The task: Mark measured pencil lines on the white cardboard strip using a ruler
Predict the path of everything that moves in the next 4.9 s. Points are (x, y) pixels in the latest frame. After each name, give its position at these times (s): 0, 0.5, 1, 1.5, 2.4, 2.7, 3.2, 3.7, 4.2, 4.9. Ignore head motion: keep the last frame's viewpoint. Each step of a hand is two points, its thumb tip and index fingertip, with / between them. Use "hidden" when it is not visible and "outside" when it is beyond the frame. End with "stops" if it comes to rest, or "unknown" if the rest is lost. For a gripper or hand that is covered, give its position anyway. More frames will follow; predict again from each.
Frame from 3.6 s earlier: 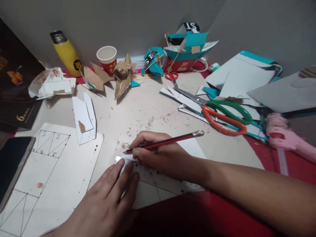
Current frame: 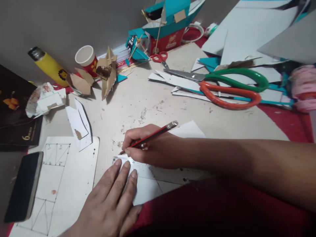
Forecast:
red and black pencil: (149, 138) (148, 141) (147, 142) (146, 143) (149, 144) (150, 143) (153, 142) (154, 141) (155, 143) (158, 147)
right hand: (130, 151)/(128, 155) (129, 153)/(126, 158) (129, 153)/(125, 158) (129, 154)/(125, 159) (132, 155)/(127, 160) (132, 155)/(130, 160) (136, 155)/(135, 160) (139, 157)/(142, 162) (143, 158)/(147, 164) (148, 160)/(156, 163)

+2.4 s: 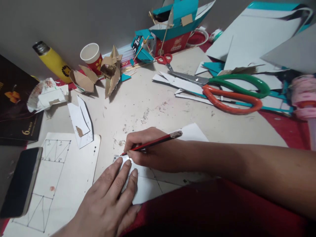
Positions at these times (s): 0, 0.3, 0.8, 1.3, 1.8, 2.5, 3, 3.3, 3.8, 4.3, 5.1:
red and black pencil: (151, 144) (152, 143) (155, 141) (157, 141) (158, 143) (161, 147) (161, 147) (178, 127) (158, 145) (156, 140) (157, 128)
clear plastic ruler: (157, 172) (157, 172) (157, 173) (157, 173) (156, 175) (152, 173) (152, 173) (158, 175) (159, 180) (157, 178) (162, 175)
white cardboard strip: (159, 172) (159, 172) (159, 172) (159, 172) (159, 172) (159, 172) (159, 172) (159, 172) (169, 172) (170, 176) (178, 175)
left hand: (139, 201)/(138, 176) (139, 201)/(138, 176) (140, 199)/(137, 175) (140, 201)/(139, 176) (140, 201)/(138, 176) (140, 201)/(138, 175) (139, 202)/(138, 175) (136, 201)/(137, 178) (131, 203)/(136, 183) (128, 196)/(134, 174) (134, 194)/(140, 164)
right hand: (134, 154)/(129, 159) (134, 154)/(132, 159) (138, 154)/(137, 159) (141, 156)/(144, 161) (145, 157)/(150, 163) (151, 159)/(159, 162) (151, 160)/(160, 163) (145, 145)/(148, 155) (142, 141)/(147, 145) (136, 134)/(130, 134) (133, 122)/(124, 125)

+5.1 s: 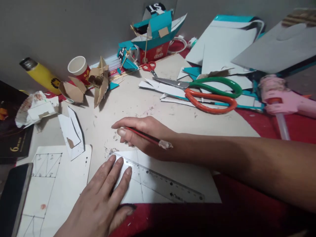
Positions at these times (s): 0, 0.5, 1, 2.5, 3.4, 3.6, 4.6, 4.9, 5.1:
red and black pencil: (143, 135) (150, 128) (149, 130) (144, 125) (135, 136) (135, 136) (135, 132) (135, 130) (135, 127)
left hand: (129, 203)/(132, 172) (128, 202)/(131, 173) (124, 200)/(131, 173) stops
right hand: (119, 132)/(113, 134) (119, 133)/(122, 145) (125, 139)/(120, 143) (130, 145)/(134, 148) (121, 150)/(125, 151) (121, 149)/(124, 152) (123, 148)/(127, 151) (125, 148)/(129, 150) (126, 148)/(130, 150)

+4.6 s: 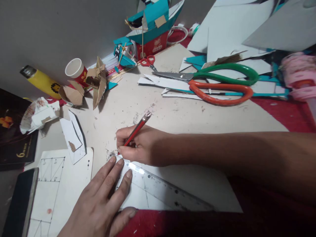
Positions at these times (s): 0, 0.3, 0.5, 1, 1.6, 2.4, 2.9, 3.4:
red and black pencil: (134, 133) (134, 130) (134, 128) (133, 125) (132, 127) (131, 131) (139, 113) (152, 143)
clear plastic ruler: (158, 187) (158, 187) (158, 187) (158, 187) (158, 187) (158, 187) (156, 191) (155, 195)
left hand: (130, 204)/(131, 176) (130, 205)/(132, 176) (130, 204)/(132, 177) (130, 204)/(132, 175) (130, 204)/(132, 176) (128, 202)/(132, 175) (127, 205)/(131, 182) (126, 206)/(130, 186)
right hand: (122, 151)/(126, 154) (125, 150)/(129, 153) (126, 150)/(129, 153) (131, 151)/(133, 154) (132, 154)/(136, 154) (136, 159)/(143, 158) (126, 145)/(130, 150) (124, 142)/(127, 145)

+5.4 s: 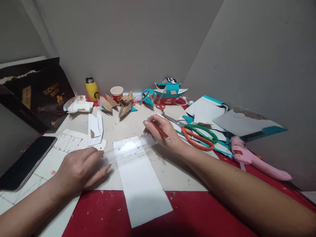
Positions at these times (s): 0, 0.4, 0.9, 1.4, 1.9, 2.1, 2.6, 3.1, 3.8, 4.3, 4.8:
red and black pencil: (159, 130) (160, 129) (165, 121) (166, 118) (169, 120) (180, 117) (186, 117) (186, 117) (189, 117) (185, 137) (171, 142)
clear plastic ruler: (128, 151) (121, 140) (132, 139) (135, 135) (142, 150) (149, 141) (152, 131) (152, 130) (154, 134) (149, 122) (130, 162)
right hand: (144, 123)/(148, 128) (145, 119)/(146, 126) (147, 114)/(149, 120) (148, 114)/(149, 118) (148, 115)/(149, 120) (155, 111)/(159, 115) (166, 110)/(169, 114) (167, 109)/(170, 113) (165, 108)/(169, 112) (164, 121)/(171, 120) (153, 137)/(157, 132)

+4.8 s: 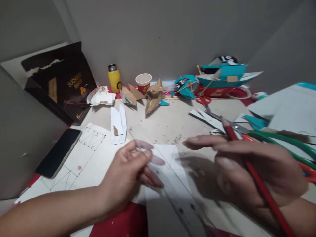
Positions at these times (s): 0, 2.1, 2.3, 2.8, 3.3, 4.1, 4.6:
red and black pencil: (254, 174) (223, 151) (244, 164) (247, 157) (235, 153) (230, 153) (225, 151)
clear plastic ruler: (167, 184) (164, 187) (163, 190) (159, 188) (169, 195) (175, 201) (178, 206)
left hand: (158, 152)/(153, 152) (165, 168)/(156, 151) (161, 165)/(146, 140) (163, 158)/(148, 136) (170, 162)/(146, 136) (169, 161)/(146, 139) (159, 184)/(165, 166)
right hand: (208, 153)/(217, 147) (196, 134)/(187, 132) (198, 132)/(190, 130) (206, 129)/(195, 124) (208, 127)/(194, 125) (206, 127)/(192, 124) (202, 127)/(188, 125)

